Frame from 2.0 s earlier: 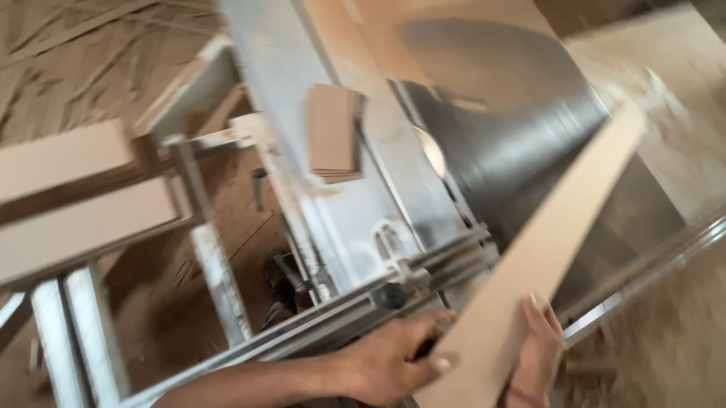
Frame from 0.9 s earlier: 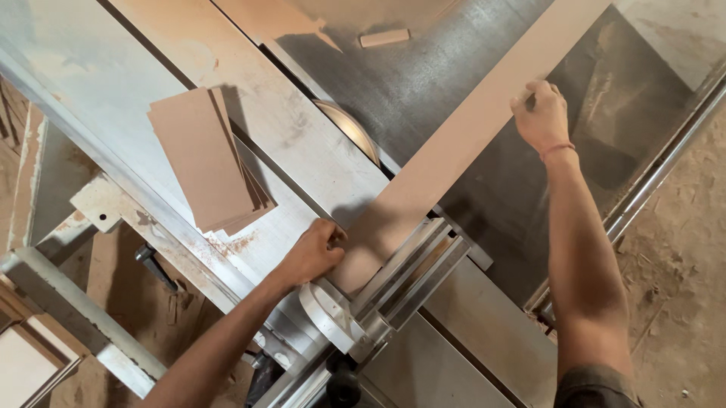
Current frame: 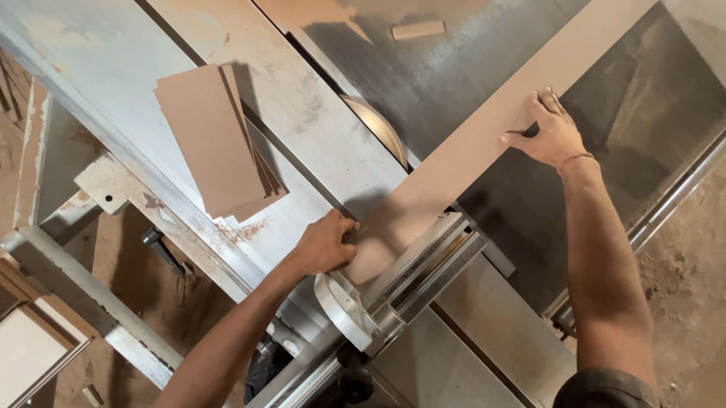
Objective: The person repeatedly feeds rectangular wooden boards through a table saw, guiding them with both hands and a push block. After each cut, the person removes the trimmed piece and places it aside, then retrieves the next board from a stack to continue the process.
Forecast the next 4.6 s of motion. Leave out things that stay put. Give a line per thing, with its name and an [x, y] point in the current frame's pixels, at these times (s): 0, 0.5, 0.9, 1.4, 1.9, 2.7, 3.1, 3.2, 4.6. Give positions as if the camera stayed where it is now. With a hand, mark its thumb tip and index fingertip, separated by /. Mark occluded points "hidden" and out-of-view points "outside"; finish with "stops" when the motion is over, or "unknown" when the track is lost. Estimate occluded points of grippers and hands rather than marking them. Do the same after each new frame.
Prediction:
long MDF strip: [493, 130] [497, 130] [565, 80] [597, 99] [591, 128] [488, 131] [494, 118] [496, 118] [576, 140]
short MDF rectangle 1: hidden hidden [386, 232] [387, 232] [203, 144] [202, 137] stops
sliding saw table with aluminium crosscut fence: [422, 272] [423, 267] [419, 267] [414, 275] [402, 276] [402, 276] [412, 266] [412, 267] [400, 281]
left hand: [349, 249]/[354, 228] [351, 249]/[349, 236] [346, 246]/[345, 235] [358, 239]/[356, 220] [177, 168]/[142, 148] [339, 238]/[342, 215] [331, 245]/[343, 222] [332, 245]/[343, 223] [313, 210]/[306, 194]
right hand: [506, 140]/[535, 94] [501, 137]/[530, 92] [524, 129]/[546, 100] [559, 142]/[582, 149] [616, 167]/[602, 178] [533, 108]/[549, 102] [492, 139]/[526, 98] [492, 138]/[526, 97] [542, 168]/[565, 171]

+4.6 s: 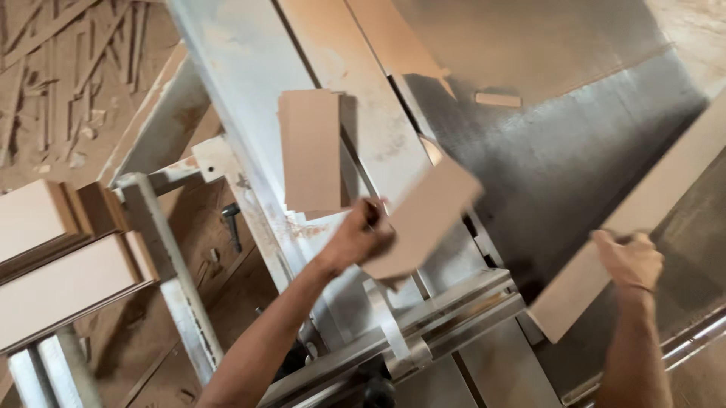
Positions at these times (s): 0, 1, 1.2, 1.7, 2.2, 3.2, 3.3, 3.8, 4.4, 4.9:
long MDF strip: [641, 215] [542, 211] [532, 212] [527, 202] [522, 200] [620, 250] [620, 258] [611, 259] [476, 226] [465, 226]
short MDF rectangle 2: [420, 221] [303, 147] [303, 147] [303, 147] [303, 147] [303, 147] [303, 147] hidden hidden hidden
short MDF rectangle 3: hidden hidden hidden hidden hidden [436, 262] [442, 253] [299, 147] [283, 142] [283, 142]
sliding saw table with aluminium crosscut fence: [459, 312] [459, 312] [459, 312] [460, 299] [462, 297] [456, 304] [445, 307] [445, 307] [445, 307] [445, 298]
left hand: [386, 227]/[381, 212] [414, 249]/[420, 234] [405, 253]/[410, 238] [392, 266]/[393, 250] [389, 266]/[388, 257] [412, 272]/[411, 251] [409, 261]/[411, 236] [274, 157]/[262, 140] [412, 248]/[420, 231] [392, 262]/[390, 245]
right hand: [603, 236]/[625, 244] [620, 190]/[628, 193] [591, 175]/[616, 166] [550, 197]/[586, 175] [540, 195]/[568, 161] [593, 241]/[615, 266] [590, 251]/[611, 261] [631, 266]/[626, 272] [574, 217]/[565, 230] [536, 204]/[556, 176]

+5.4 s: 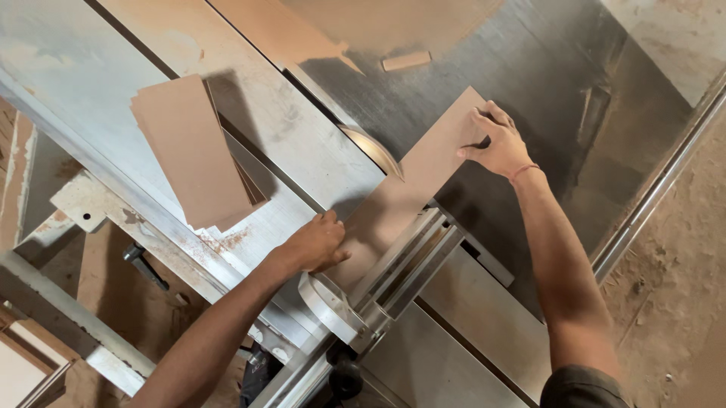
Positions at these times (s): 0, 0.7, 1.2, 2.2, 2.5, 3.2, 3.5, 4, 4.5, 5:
long MDF strip: [408, 190] [468, 140] [496, 195] [470, 150] [411, 189] [376, 222] [373, 230] [370, 245] [353, 247] [295, 176]
short MDF rectangle 4: hidden [370, 231] [357, 227] [177, 137] [187, 146] stops
sliding saw table with aluminium crosscut fence: [406, 264] [401, 263] [391, 263] [402, 269] [402, 269] [402, 269] [400, 261] [395, 258] [390, 262] [375, 294]
left hand: [348, 256]/[335, 238] [346, 252]/[334, 237] [328, 243]/[321, 223] [215, 189]/[208, 177] [315, 218]/[315, 198] [348, 242]/[341, 222] [347, 239]/[336, 226] [340, 235]/[333, 230] [332, 234]/[326, 223] [287, 190]/[279, 166]
right hand: [460, 155]/[473, 114] [482, 150]/[513, 103] [520, 172]/[545, 128] [522, 131]/[532, 117] [458, 167]/[461, 154] [402, 280]/[399, 278] [357, 272]/[366, 261] [345, 270]/[369, 271] [349, 285]/[358, 274] [346, 296]/[349, 287]

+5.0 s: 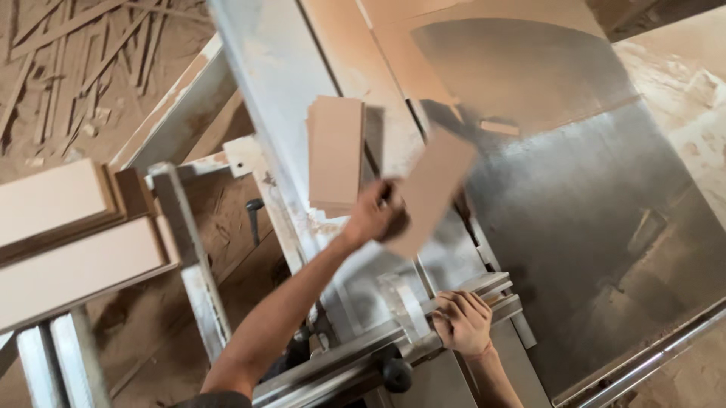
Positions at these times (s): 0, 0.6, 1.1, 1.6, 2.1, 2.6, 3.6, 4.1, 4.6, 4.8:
long MDF strip: [429, 193] [345, 150] stops
second long MDF strip: [77, 270] [77, 270] outside [153, 325] [306, 308] [345, 303] [342, 289] [304, 182] [365, 227] [511, 278]
sliding saw table with aluminium crosscut fence: [463, 312] [464, 311] [464, 311] [464, 311] [464, 311] [468, 301] [472, 295] [464, 307] stops
curved metal flip stop: [405, 306] [425, 275] [447, 269] [438, 295] [417, 310] [409, 304] stops
left hand: [400, 204]/[398, 183] [269, 174]/[261, 160] [184, 293]/[148, 260] [299, 311]/[276, 262] [346, 320]/[354, 286] [352, 323]/[360, 290] [292, 320]/[280, 317] [301, 259]/[290, 252] [445, 184]/[469, 158] [446, 364]/[460, 315]
right hand: [434, 306]/[439, 299] [488, 266]/[465, 253] [471, 271]/[473, 253] [467, 348]/[461, 316] [423, 360]/[419, 330] [426, 283]/[428, 268] [430, 274]/[435, 278] [438, 296]/[456, 285] [419, 392]/[428, 360] [503, 354]/[513, 339]

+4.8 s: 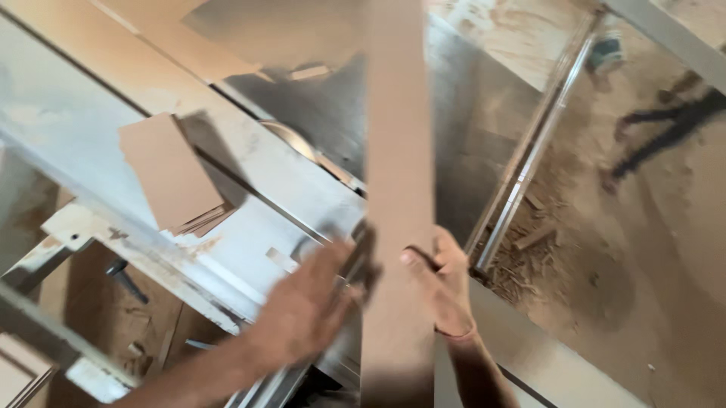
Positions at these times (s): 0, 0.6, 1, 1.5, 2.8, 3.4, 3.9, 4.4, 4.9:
second long MDF strip: [399, 193] [417, 101] [392, 60] [412, 86] [414, 118] [408, 118] [416, 110] [470, 84] [488, 104]
short MDF rectangle 5: hidden hidden hidden hidden hidden hidden hidden [346, 215] [200, 162]
sliding saw table with aluminium crosscut fence: [376, 240] [376, 240] [376, 240] [376, 240] [376, 240] [387, 224] [390, 231] [380, 225] [371, 237]
left hand: [354, 293]/[345, 244] [332, 184]/[330, 167] [292, 111]/[292, 99] [317, 166]/[315, 153] [324, 223]/[322, 224] [326, 225]/[322, 221] [329, 230]/[323, 226] [325, 231]/[314, 223] [190, 183]/[175, 171]
right hand: [407, 256]/[412, 239] [435, 151]/[422, 154] [377, 170]/[381, 162] [399, 181]/[403, 181] [442, 117]/[450, 97] [421, 131]/[428, 101] [420, 128]/[427, 97] [450, 133]/[475, 127] [508, 134]/[510, 149]

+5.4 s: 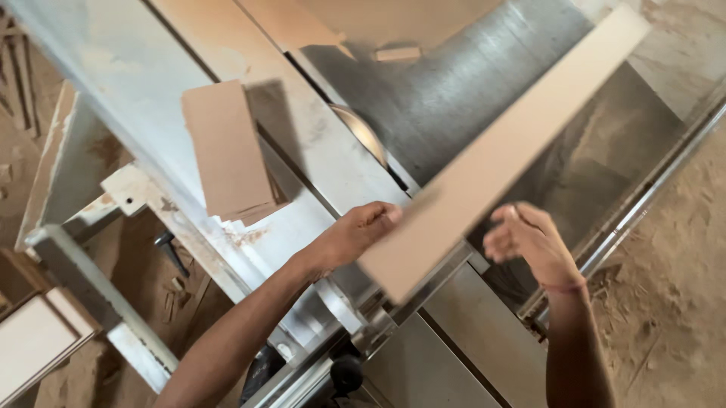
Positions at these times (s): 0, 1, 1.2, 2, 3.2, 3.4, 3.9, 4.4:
second long MDF strip: [510, 153] [490, 141] [486, 140] [568, 113] [504, 177] [484, 174] [465, 171] [463, 165]
short MDF rectangle 6: hidden hidden hidden [392, 239] [226, 148] stops
sliding saw table with aluminium crosscut fence: [417, 289] [426, 275] [422, 275] [425, 273] [417, 283] [417, 283] [417, 283] [422, 273]
left hand: [383, 222]/[385, 217] [357, 248]/[362, 231] [357, 248]/[361, 233] [361, 247]/[357, 234] [387, 233]/[387, 214] [364, 237]/[371, 212] [348, 248]/[351, 236] [344, 249]/[348, 244]
right hand: [524, 207]/[511, 212] [491, 159]/[509, 125] [488, 155]/[506, 122] [534, 174]/[549, 147] [499, 229]/[489, 227] [541, 189]/[537, 179] [493, 158]/[513, 133] [485, 155]/[504, 128]

